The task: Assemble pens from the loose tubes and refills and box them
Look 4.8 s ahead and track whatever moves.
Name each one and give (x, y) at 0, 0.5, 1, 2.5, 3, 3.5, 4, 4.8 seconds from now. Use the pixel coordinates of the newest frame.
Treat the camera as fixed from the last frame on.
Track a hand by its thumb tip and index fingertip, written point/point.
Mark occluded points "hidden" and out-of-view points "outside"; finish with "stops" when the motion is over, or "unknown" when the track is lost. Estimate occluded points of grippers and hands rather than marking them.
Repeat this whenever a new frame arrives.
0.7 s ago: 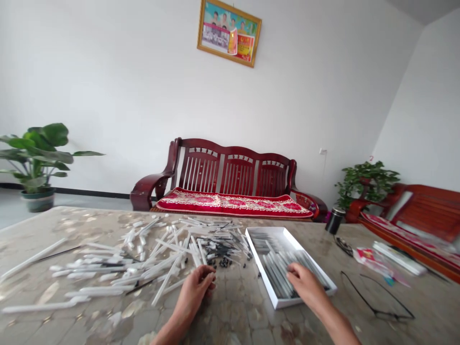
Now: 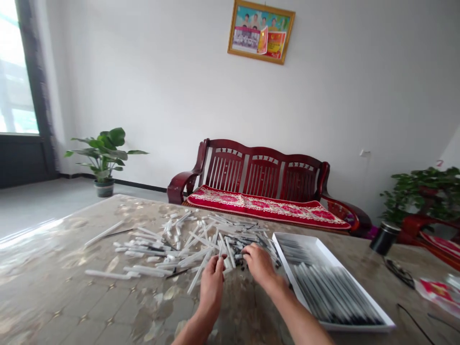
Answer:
translucent gel pen: (221, 257) (233, 261) (240, 263) (238, 269) (303, 265) (318, 280) hidden hidden
left hand: (226, 254)/(227, 258) (232, 263)/(235, 262) (236, 269)/(240, 265) (242, 268)/(242, 263) (237, 263)/(234, 259) (233, 272)/(237, 271) (231, 280)/(237, 280) (226, 253)/(225, 260)

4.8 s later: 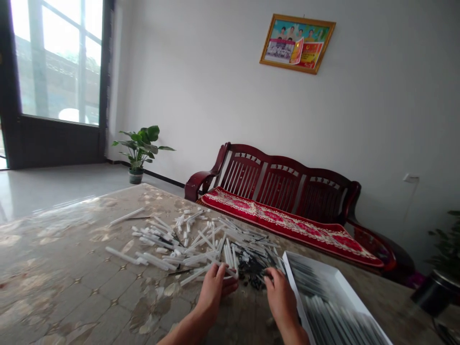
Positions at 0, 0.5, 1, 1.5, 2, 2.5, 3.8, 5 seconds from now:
translucent pen barrel: (225, 268) (221, 264) (213, 259) (213, 259) (224, 263) (225, 264) (230, 269) (229, 270)
thin black ink refill: (264, 274) (262, 280) (259, 278) (258, 278) (249, 281) hidden hidden hidden
left hand: (230, 261)/(229, 268) (231, 262)/(226, 264) (217, 257)/(216, 259) (217, 256)/(217, 259) (235, 262)/(230, 266) (232, 262)/(230, 266) (239, 269)/(235, 267) (240, 269)/(234, 270)
right hand: (267, 277)/(260, 274) (268, 283)/(264, 283) (265, 280)/(261, 281) (264, 279)/(260, 282) (257, 283)/(253, 286) (251, 283)/(242, 278) (251, 273)/(249, 272) (250, 273)/(248, 275)

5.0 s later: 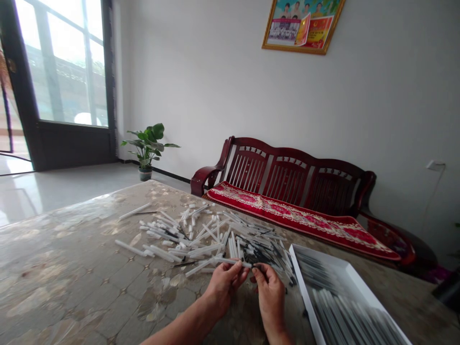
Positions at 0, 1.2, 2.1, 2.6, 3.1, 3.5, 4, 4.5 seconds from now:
translucent pen barrel: (234, 263) (239, 265) (239, 265) (237, 265) (234, 266) (221, 250) (231, 250) (246, 256)
left hand: (244, 262)/(239, 262) (248, 265)/(241, 266) (249, 266)/(242, 268) (250, 269)/(243, 271) (234, 253)/(234, 263) (228, 250)/(230, 255) (230, 256)/(235, 256) (235, 264)/(240, 259)
right hand: (254, 266)/(253, 268) (257, 267)/(252, 280) (256, 271)/(252, 285) (256, 270)/(251, 286) (247, 273)/(241, 285) (260, 268)/(253, 258) (255, 251)/(250, 251) (266, 252)/(260, 248)

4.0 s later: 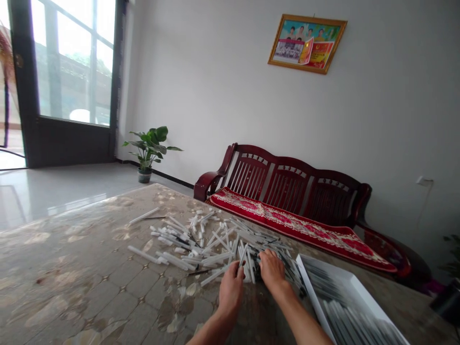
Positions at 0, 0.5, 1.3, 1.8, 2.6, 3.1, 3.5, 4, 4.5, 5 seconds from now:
translucent pen barrel: (242, 259) (257, 265) (266, 277) (269, 281) (286, 286) (363, 324) (353, 322) hidden hidden hidden
thin black ink refill: hidden hidden hidden hidden hidden hidden hidden hidden (257, 276) (274, 287)
left hand: (242, 265)/(246, 265) (247, 274)/(251, 268) (253, 283)/(259, 279) (256, 283)/(262, 281) (275, 294)/(272, 294) (256, 281)/(256, 282) (247, 281)/(251, 283) (245, 282)/(250, 282) (242, 276)/(246, 274) (250, 268)/(247, 274)
right hand: (264, 261)/(259, 260) (277, 262)/(271, 258) (283, 272)/(275, 271) (282, 280)/(274, 279) (288, 283)/(283, 286) (365, 322)/(369, 328) (362, 332)/(362, 334) (287, 293)/(285, 295) (261, 282)/(260, 281) (278, 293)/(274, 287)

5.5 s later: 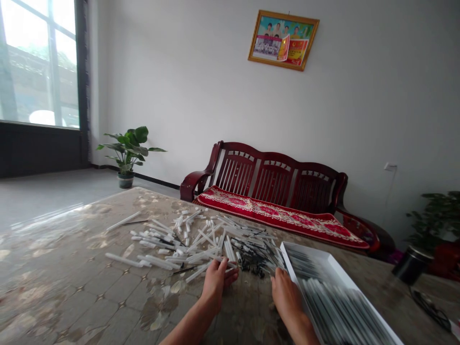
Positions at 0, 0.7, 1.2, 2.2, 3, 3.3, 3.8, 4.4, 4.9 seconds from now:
translucent pen barrel: (228, 270) (224, 258) (235, 267) (227, 261) (231, 264) (233, 265) (234, 266) stops
thin black ink refill: (271, 275) (248, 275) (249, 275) hidden hidden hidden hidden hidden hidden
left hand: (227, 258)/(227, 260) (224, 251)/(221, 256) (245, 264)/(242, 269) (234, 259)/(233, 261) (236, 263)/(236, 264) (238, 265)/(237, 264) (240, 265)/(237, 265) (245, 266)/(240, 268) (246, 267)/(240, 270)
right hand: (277, 277)/(273, 276) (262, 284)/(255, 284) (253, 277)/(252, 281) (265, 274)/(256, 273) (255, 267)/(253, 265) (253, 268)/(253, 267) (252, 269)/(251, 269) (255, 267)/(250, 279) (254, 269)/(251, 281)

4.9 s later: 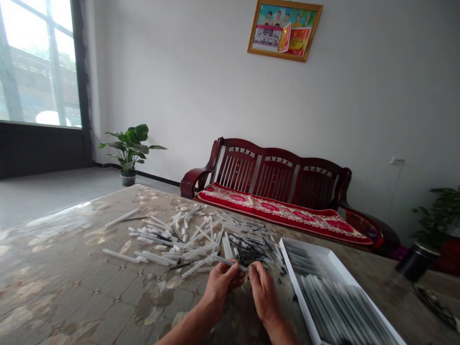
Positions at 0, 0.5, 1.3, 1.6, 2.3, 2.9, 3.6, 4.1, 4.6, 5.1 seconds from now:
translucent pen barrel: (233, 265) (233, 266) (233, 266) (233, 266) (233, 263) (234, 263) (254, 258) (252, 257) (249, 254) (237, 259)
left hand: (242, 263)/(237, 266) (243, 264)/(237, 267) (243, 266)/(238, 268) (243, 267)/(237, 269) (244, 267)/(239, 269) (240, 261)/(239, 265) (210, 250)/(207, 248) (213, 256)/(219, 254) (216, 257)/(220, 259) (211, 245)/(211, 242)
right hand: (250, 265)/(247, 277) (249, 266)/(247, 280) (249, 265)/(246, 282) (248, 267)/(247, 283) (248, 267)/(243, 284) (244, 269)/(239, 278) (259, 263)/(255, 266) (258, 262)/(254, 263) (256, 262)/(251, 264) (250, 269)/(243, 264)

